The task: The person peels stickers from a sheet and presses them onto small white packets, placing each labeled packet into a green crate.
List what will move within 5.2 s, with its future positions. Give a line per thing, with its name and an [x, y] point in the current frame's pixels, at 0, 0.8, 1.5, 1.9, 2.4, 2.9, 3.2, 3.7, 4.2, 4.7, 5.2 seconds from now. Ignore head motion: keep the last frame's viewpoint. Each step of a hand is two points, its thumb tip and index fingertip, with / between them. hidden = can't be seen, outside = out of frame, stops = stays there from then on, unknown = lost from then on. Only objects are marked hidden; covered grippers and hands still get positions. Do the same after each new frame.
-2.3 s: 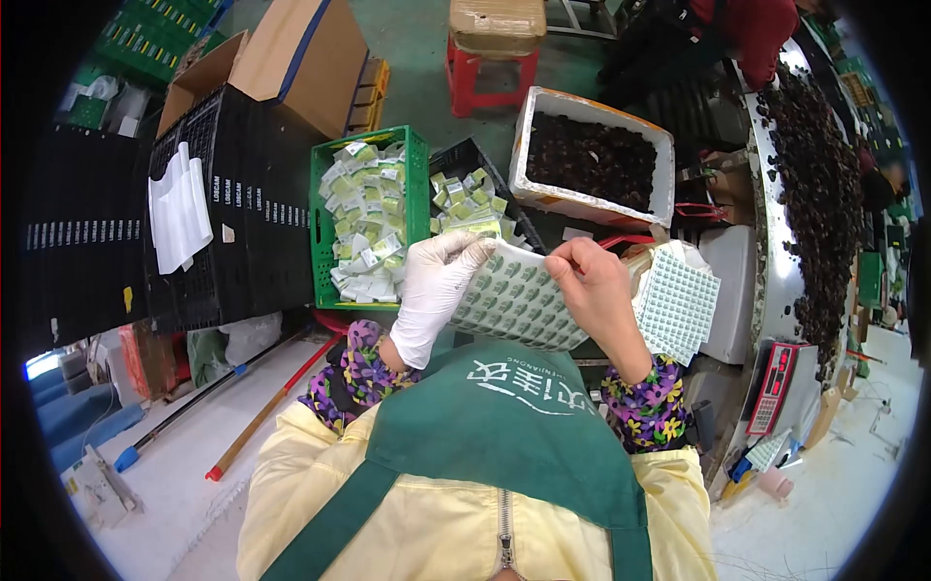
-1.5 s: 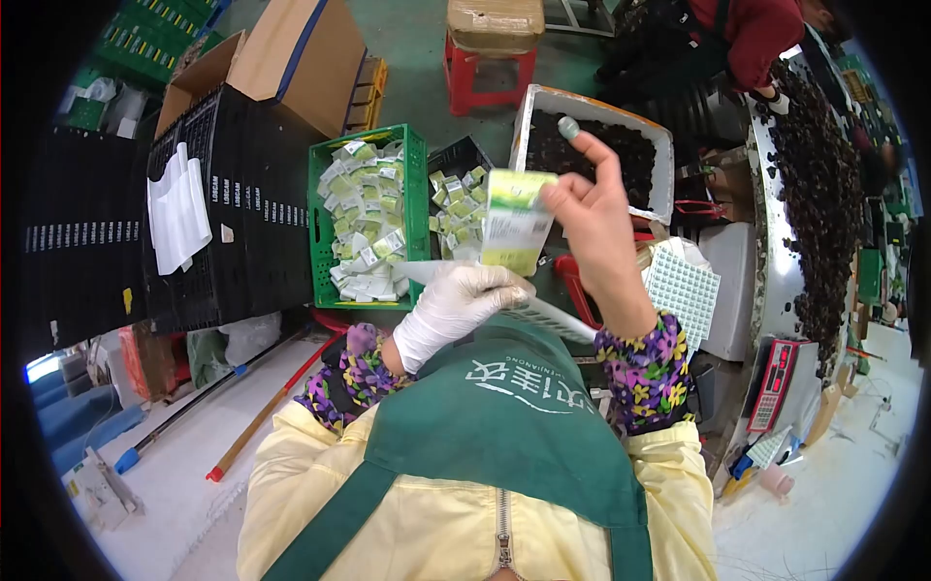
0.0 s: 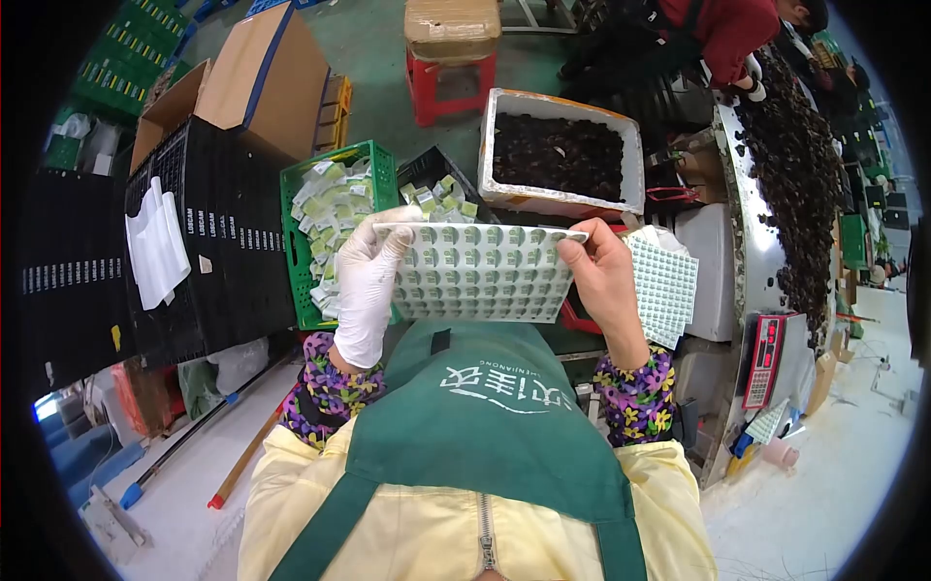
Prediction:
sheet of small green stickers: [480, 272] [478, 286] [518, 286] [511, 327] [515, 318] [520, 325] [508, 315] [492, 309] [508, 325] [486, 312] [511, 320]
strip of green and white labels: [409, 216] [409, 216] [452, 225] [474, 224] [481, 229] [489, 226] [459, 235] [450, 237] [471, 229] [450, 241] [457, 236]
left hand: [404, 226]/[410, 220] [400, 222]/[401, 221] [461, 265]/[466, 256] [484, 303]/[490, 291] [489, 303]/[495, 290] [492, 320]/[496, 305] [485, 305]/[489, 290] [482, 292]/[485, 276] [488, 308]/[491, 296] [479, 293]/[479, 280] [486, 307]/[490, 295]
right hand: [565, 234]/[572, 252] [552, 244]/[552, 244] [553, 190]/[548, 194] [484, 149]/[480, 155] [492, 148]/[489, 154] [502, 131]/[497, 136] [524, 160]/[524, 165] [480, 255]/[503, 253] [514, 196]/[510, 201] [485, 248]/[496, 229] [523, 195]/[521, 185]

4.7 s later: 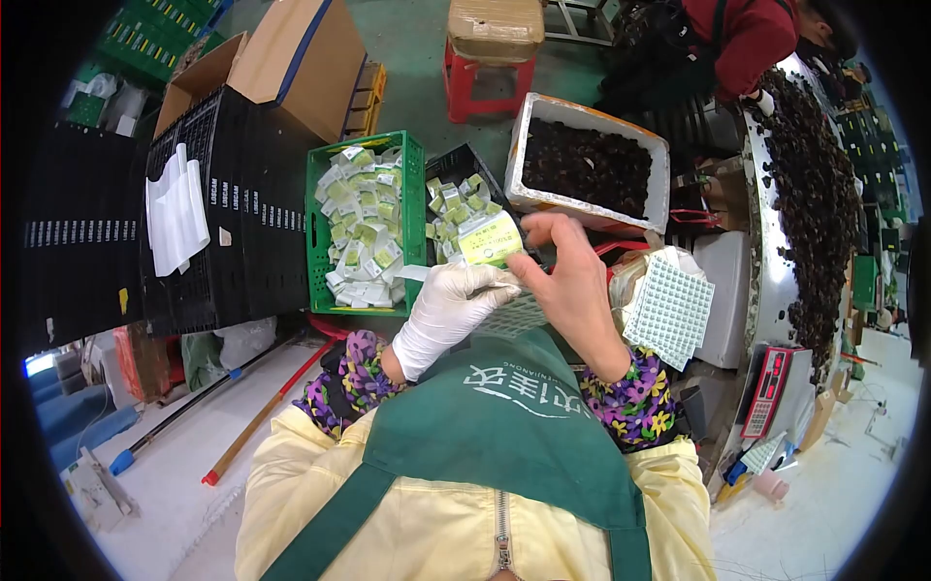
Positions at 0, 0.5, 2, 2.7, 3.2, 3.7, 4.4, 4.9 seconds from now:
sheet of small green stickers: [516, 314] [539, 324] [522, 287] [559, 340] [528, 291] [548, 303] [524, 301] [531, 323]
strip of green and white labels: [489, 240] [495, 235] [486, 229] [522, 241] [490, 238] [511, 237] [487, 249] [492, 253]
left hand: [512, 295]/[512, 282] [517, 309]/[521, 297] [488, 236]/[485, 231] [527, 311]/[531, 304] [511, 293]/[511, 280] [520, 305]/[522, 290] [515, 298]/[515, 284] [511, 309]/[513, 299]
right hand: [524, 251]/[536, 233] [567, 204]/[564, 193] [581, 262]/[587, 256] [533, 174]/[531, 184] [525, 247]/[529, 256] [534, 213]/[518, 219] [525, 249]/[537, 234] [543, 236]/[543, 207]

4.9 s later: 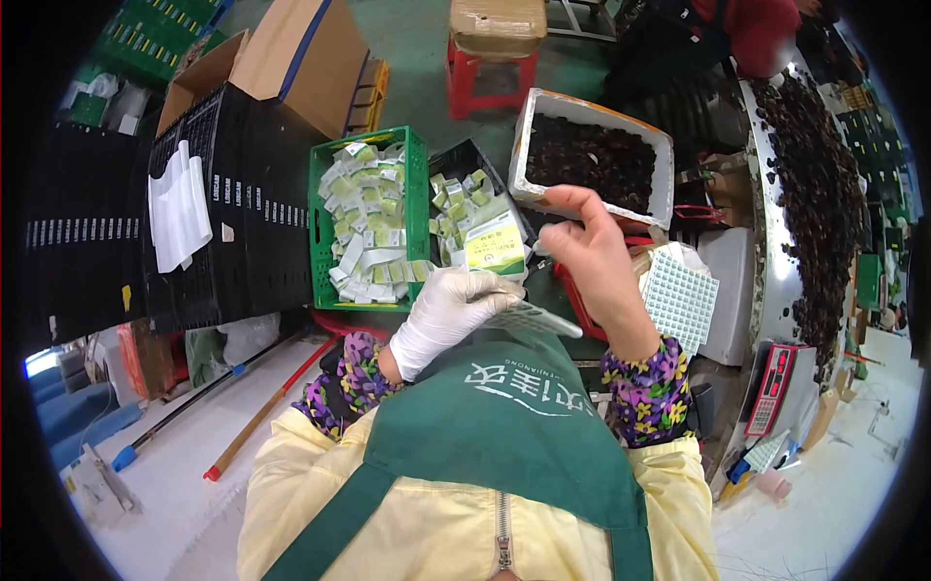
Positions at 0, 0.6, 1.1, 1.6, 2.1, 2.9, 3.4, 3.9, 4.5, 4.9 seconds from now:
sheet of small green stickers: [532, 318] [524, 306] [542, 279] [546, 282] [531, 283] [548, 344] [523, 291] [542, 333] [522, 296] [535, 332]
strip of green and white labels: [493, 247] [495, 241] [502, 212] [492, 200] [507, 215] [534, 225] [488, 243] [513, 229] [488, 240] [503, 224]
left hand: [512, 304]/[515, 293] [509, 295]/[513, 288] [510, 235]/[510, 231] [495, 210]/[492, 220] [522, 229]/[521, 215] [524, 321]/[530, 313] [510, 291]/[512, 278] [521, 313]/[523, 304] [517, 291]/[517, 276] [516, 305]/[518, 297]
right hand: [544, 229]/[545, 200] [513, 259]/[522, 218] [586, 286]/[603, 265] [609, 270]/[618, 267] [561, 242]/[563, 221] [566, 128]/[560, 135] [516, 248]/[523, 258] [531, 191]/[526, 203] [524, 236]/[542, 216] [550, 191]/[545, 184]

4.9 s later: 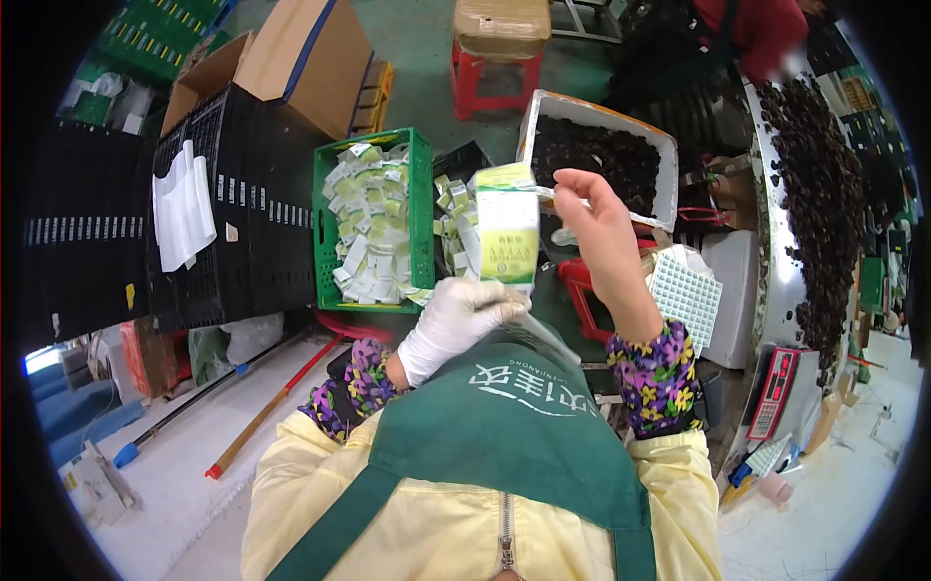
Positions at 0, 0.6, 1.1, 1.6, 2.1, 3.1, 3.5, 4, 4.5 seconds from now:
sheet of small green stickers: [540, 337] [533, 312] [513, 305] [548, 323] [524, 296] [516, 254] [517, 253] [522, 277] [511, 279]
strip of green and white labels: [508, 228] [487, 249] [488, 234] [518, 218] [490, 237] [433, 198] [430, 202] [430, 206] [431, 209]
left hand: [520, 309]/[523, 301] [512, 293]/[517, 280] [504, 263]/[505, 258] [517, 306]/[524, 297] [511, 290]/[512, 275] [444, 216]/[444, 208] [432, 216]/[434, 207] [437, 219]/[443, 213] [438, 219]/[440, 216]
right hand: [556, 195]/[550, 188] [544, 241]/[544, 223] [529, 256]/[537, 248] [553, 174]/[580, 136] [521, 245]/[530, 252] [600, 245]/[627, 208] [602, 249]/[628, 213] [600, 243]/[600, 252] [596, 259]/[600, 254]

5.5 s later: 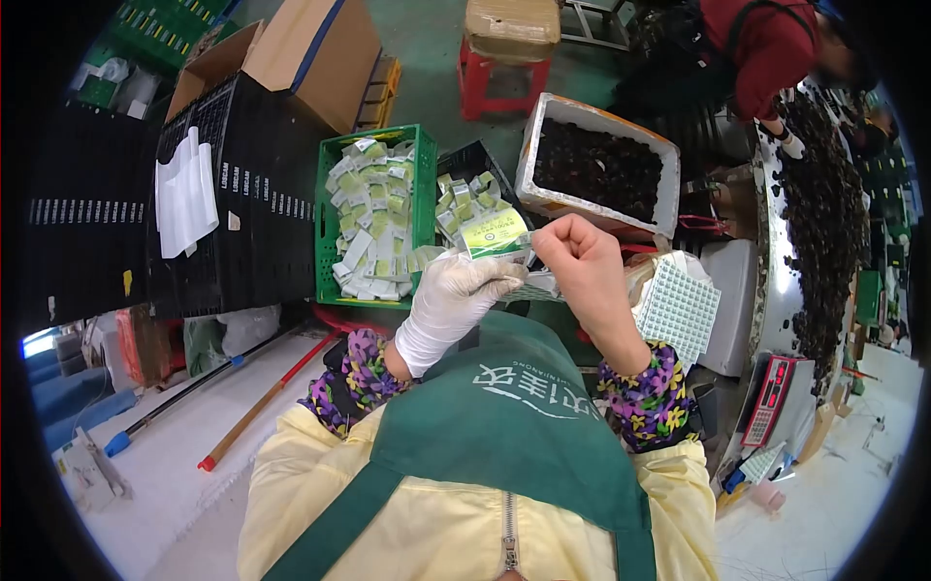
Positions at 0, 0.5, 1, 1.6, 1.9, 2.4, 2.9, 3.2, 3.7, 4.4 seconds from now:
sheet of small green stickers: [535, 288] [555, 297] [537, 299] [554, 337] [538, 300] [532, 280] [516, 280] [515, 285] [543, 328] [545, 292]
strip of green and white labels: [495, 235] [503, 244] [503, 241] [532, 229] [499, 244] [479, 226] [474, 209] [466, 201] [517, 237] [508, 238]
left hand: [515, 283]/[519, 271] [527, 300]/[530, 284] [519, 291]/[519, 280] [524, 320]/[528, 307] [518, 294]/[522, 284] [504, 270]/[504, 258] [484, 223]/[479, 221] [478, 223]/[477, 222] [519, 304]/[523, 303] [522, 291]/[521, 279]
right hand: [538, 236]/[538, 249] [529, 228]/[533, 243] [540, 239]/[541, 219] [565, 183]/[557, 190] [536, 246]/[536, 220] [566, 242]/[570, 218] [571, 253]/[577, 232] [566, 248]/[572, 243] [595, 140]/[591, 149] [560, 208]/[559, 219]

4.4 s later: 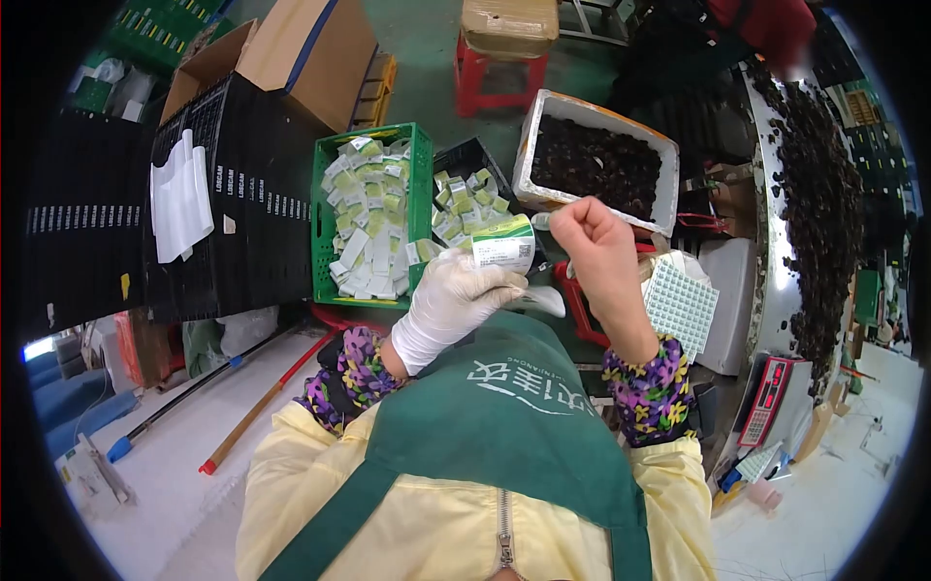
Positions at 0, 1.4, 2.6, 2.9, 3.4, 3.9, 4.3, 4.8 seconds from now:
sheet of small green stickers: [540, 301] [532, 299] [507, 281] [511, 274] [510, 273] [508, 289] [546, 319] [534, 322]
strip of green and white labels: [502, 245] [495, 245] [475, 235] [477, 214] [472, 206] [493, 228] [508, 239] [513, 235]
left hand: [516, 300]/[515, 287] [520, 298]/[523, 286] [497, 265]/[496, 256] [479, 231]/[485, 227] [476, 219]/[477, 217] [488, 230]/[493, 229] [521, 281]/[527, 272] [517, 290]/[520, 281]
right hand: [555, 216]/[554, 228] [526, 247]/[535, 225] [538, 278]/[550, 247] [558, 265]/[569, 262] [554, 240]/[559, 219] [531, 251]/[524, 247] [549, 203]/[547, 210] [520, 185]/[521, 191]

